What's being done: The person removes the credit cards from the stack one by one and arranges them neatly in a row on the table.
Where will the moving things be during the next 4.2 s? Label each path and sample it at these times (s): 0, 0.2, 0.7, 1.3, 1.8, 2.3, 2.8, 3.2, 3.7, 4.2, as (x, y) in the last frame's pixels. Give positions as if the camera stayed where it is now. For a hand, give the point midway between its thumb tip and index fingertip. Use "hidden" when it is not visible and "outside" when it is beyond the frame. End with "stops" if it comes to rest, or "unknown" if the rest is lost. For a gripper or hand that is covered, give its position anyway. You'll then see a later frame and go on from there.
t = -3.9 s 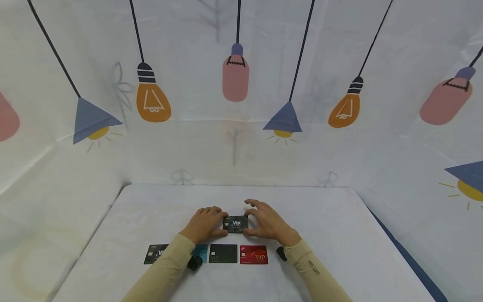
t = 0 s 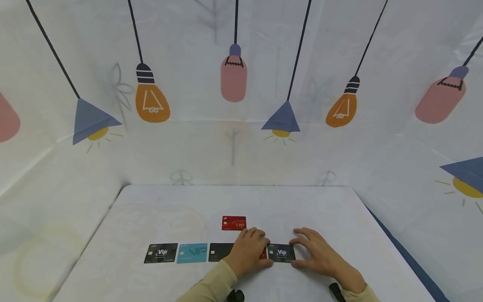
left hand: (272, 256) (272, 256) (273, 257) (267, 249) (253, 241) (230, 228) (224, 226) stops
right hand: (292, 257) (292, 258) (293, 258) (289, 256) (285, 248) (281, 243) (270, 237) (257, 229) (244, 228) (243, 230)

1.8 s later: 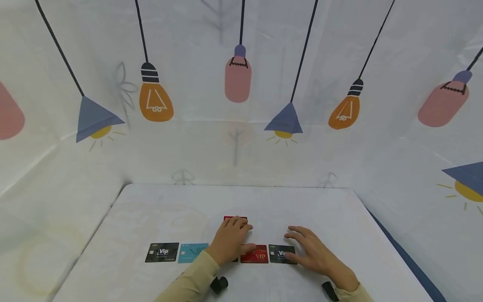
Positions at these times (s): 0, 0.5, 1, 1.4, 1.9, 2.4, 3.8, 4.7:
red VIP card: (235, 218) (235, 218) (235, 218) (235, 218) (236, 224) (237, 225) (241, 226) (252, 232)
left hand: (254, 241) (232, 228) (225, 226) (226, 226) (227, 227) (227, 227) (231, 230) (242, 236)
right hand: (287, 249) (282, 244) (272, 238) (258, 230) (246, 228) (245, 230) (249, 231) (260, 235)

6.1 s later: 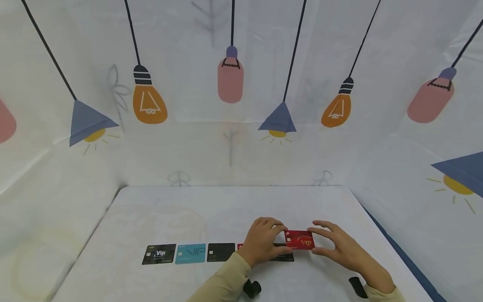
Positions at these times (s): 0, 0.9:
red VIP card: (300, 240) (308, 251)
left hand: (292, 243) (302, 256)
right hand: (312, 244) (320, 255)

